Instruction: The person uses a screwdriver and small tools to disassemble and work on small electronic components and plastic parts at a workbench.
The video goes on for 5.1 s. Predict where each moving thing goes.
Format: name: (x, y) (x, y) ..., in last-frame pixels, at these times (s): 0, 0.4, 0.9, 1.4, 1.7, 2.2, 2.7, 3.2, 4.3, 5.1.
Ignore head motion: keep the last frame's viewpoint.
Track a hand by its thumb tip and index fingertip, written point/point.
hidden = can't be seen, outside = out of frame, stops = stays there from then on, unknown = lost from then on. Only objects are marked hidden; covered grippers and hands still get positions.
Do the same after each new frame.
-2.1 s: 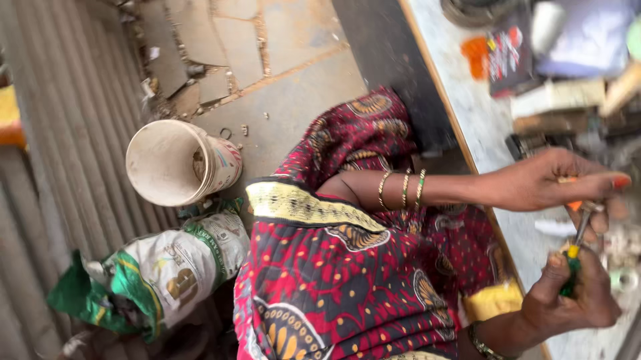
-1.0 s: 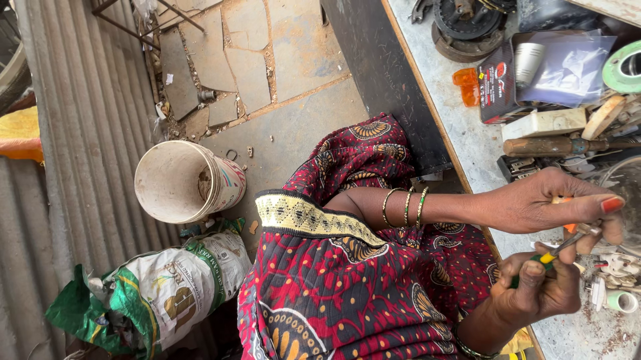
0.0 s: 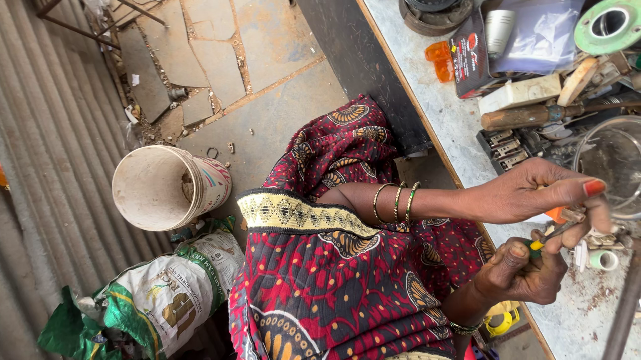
green screwdriver with yellow collar: (537, 245) (535, 252) (531, 256) (538, 266) (541, 298) (528, 289) (504, 300) (488, 270) outside (530, 292)
orange threaded plastic socket: (555, 213) (560, 224) (559, 228) (549, 246) (536, 234) (552, 235) (538, 237) (508, 258) (494, 234) (505, 227)
left hand: (588, 187)/(601, 230) (589, 196)/(604, 217) (591, 200)/(610, 245) (588, 226)/(594, 263) (569, 214)/(584, 252) (579, 211)/(583, 252) (575, 204)/(550, 260) (547, 259)/(547, 262) (518, 234)/(535, 235) (526, 227)/(537, 227)
right hand: (524, 248)/(548, 233) (530, 263)/(537, 240) (525, 266)/(533, 245) (533, 282)/(538, 260) (536, 304)/(545, 282) (528, 302)/(529, 286) (490, 295)/(508, 292) (481, 262)/(509, 272) outside (543, 316)/(505, 279)

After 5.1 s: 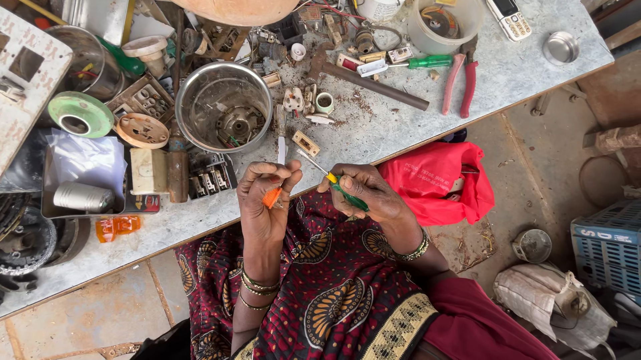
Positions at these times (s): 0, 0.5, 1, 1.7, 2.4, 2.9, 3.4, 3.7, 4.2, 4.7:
green screwdriver with yellow collar: (332, 178) (328, 184) (323, 188) (334, 177) (326, 185) (315, 194) (323, 198) (322, 198) stops
orange threaded plastic socket: (272, 197) (272, 198) (272, 200) (293, 167) (272, 158) (253, 179) (259, 179) (265, 183) (265, 186) (255, 175)
left hand: (274, 178)/(272, 171) (273, 178)/(273, 172) (274, 181)/(274, 175) (286, 146)/(297, 140) (270, 140)/(270, 130) (251, 158)/(249, 148) (255, 157)/(251, 138) (263, 163)/(262, 150) (262, 164)/(262, 156) (247, 152)/(241, 138)
right hand: (348, 176)/(324, 191) (341, 184)/(322, 196) (337, 189)/(318, 201) (338, 181)/(325, 185) (338, 182)/(324, 187) (327, 192)/(313, 200) (333, 193)/(317, 202) (332, 192)/(317, 202) (332, 194)/(316, 201) (327, 198)/(313, 204)

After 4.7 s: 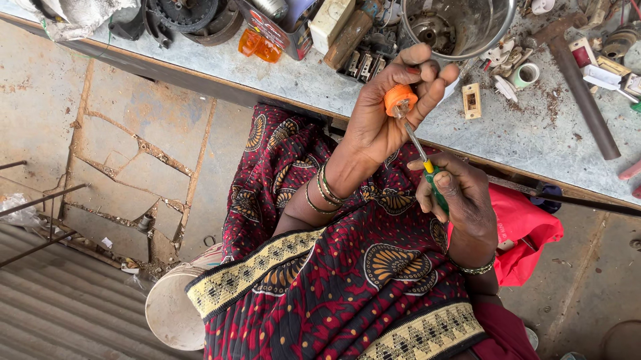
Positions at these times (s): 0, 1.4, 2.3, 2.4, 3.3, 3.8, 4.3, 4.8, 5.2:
green screwdriver with yellow collar: (428, 166) (424, 158) (534, 124) (530, 124) (525, 178) (512, 213) (509, 215) (509, 213) (520, 200)
orange threaded plastic socket: (400, 100) (407, 108) hidden hidden (400, 122) (496, 150) (502, 147) (502, 144) (509, 140)
left hand: (412, 72)/(424, 55) (412, 80)/(439, 74) (287, 173)/(291, 168) (293, 168)/(297, 164) (407, 103)/(420, 99) (515, 125)/(535, 119) (517, 120)/(536, 121) (514, 115)/(537, 120) (513, 112)/(545, 115)
right hand: (444, 172)/(415, 166) (425, 172)/(411, 167) (527, 125)/(527, 124) (521, 128)/(521, 127) (521, 200)/(529, 171) (520, 234)/(518, 198) (514, 236)/(517, 204) (511, 234)/(519, 204) (531, 221)/(524, 188)

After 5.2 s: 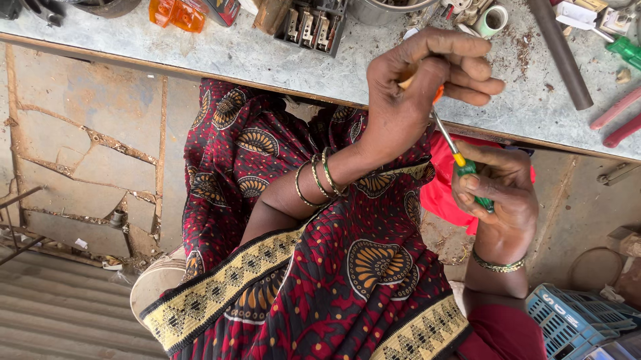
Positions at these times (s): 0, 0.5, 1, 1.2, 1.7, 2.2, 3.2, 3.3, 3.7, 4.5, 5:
green screwdriver with yellow collar: (459, 159) (463, 143) (450, 153) (451, 154) (455, 154) (447, 162) (446, 143) (446, 142) (454, 138) (451, 138) (451, 119)
orange threaded plastic socket: (436, 93) (419, 76) (429, 73) (429, 74) (429, 76) (426, 95) (398, 87) (400, 88) (404, 88) (420, 86) (424, 63)
left hand: (439, 57)/(472, 58) (435, 41)/(463, 21) (452, 42)/(476, 23) (451, 45)/(476, 24) (447, 52)/(478, 33) (434, 62)/(467, 56) (399, 57)/(427, 51) (401, 57)/(426, 51) (406, 57)/(432, 51) (421, 56)/(452, 51) (426, 32)/(468, 2)
right hand: (470, 182)/(462, 145) (467, 167)/(465, 127) (466, 177)/(446, 141) (467, 176)/(448, 140) (470, 177)/(456, 143) (462, 168)/(425, 174) (452, 156)/(456, 133) (449, 155)/(456, 132) (465, 158)/(454, 127) (470, 154)/(443, 154) (459, 131)/(442, 144)

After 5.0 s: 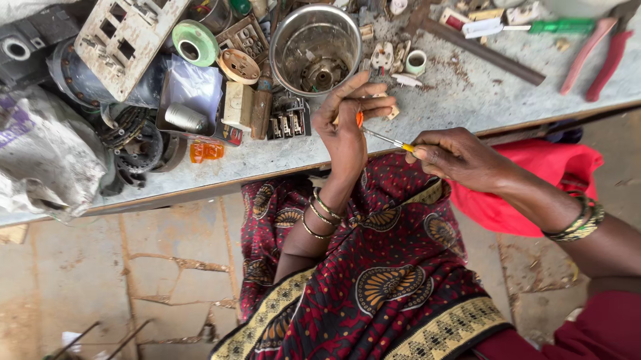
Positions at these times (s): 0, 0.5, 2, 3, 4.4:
green screwdriver with yellow collar: (408, 147) (392, 58) (387, 45) (386, 48) (379, 53)
orange threaded plastic socket: (359, 119) (353, 2) hidden hidden outside
left hand: (350, 101)/(365, 75) outside outside outside outside
right hand: (415, 153)/(413, 168) (400, 59)/(395, 79) (391, 43)/(389, 61) (382, 60)/(385, 58) (384, 60)/(373, 58)

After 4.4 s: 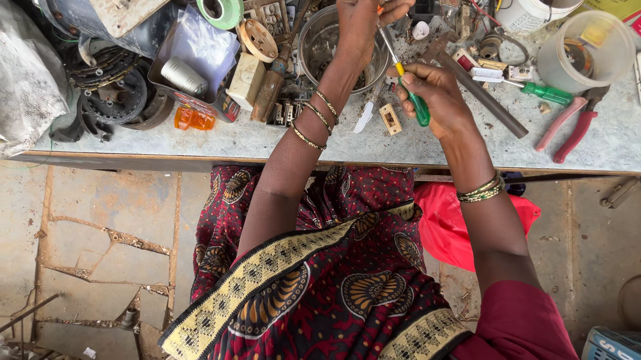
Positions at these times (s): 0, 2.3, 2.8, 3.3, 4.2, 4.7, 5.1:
green screwdriver with yellow collar: (400, 69) (398, 78) (398, 75) (404, 62) (419, 88) (419, 93) (413, 114)
orange threaded plastic socket: (380, 10) hidden hidden (384, 1) (409, 19) (399, 25) (401, 44)
right hand: (404, 77)/(391, 73) (404, 93)/(396, 69) (408, 85)/(396, 67) (397, 79)/(411, 50) (421, 98)/(408, 107) (429, 101)/(419, 90) (427, 120)/(395, 130)

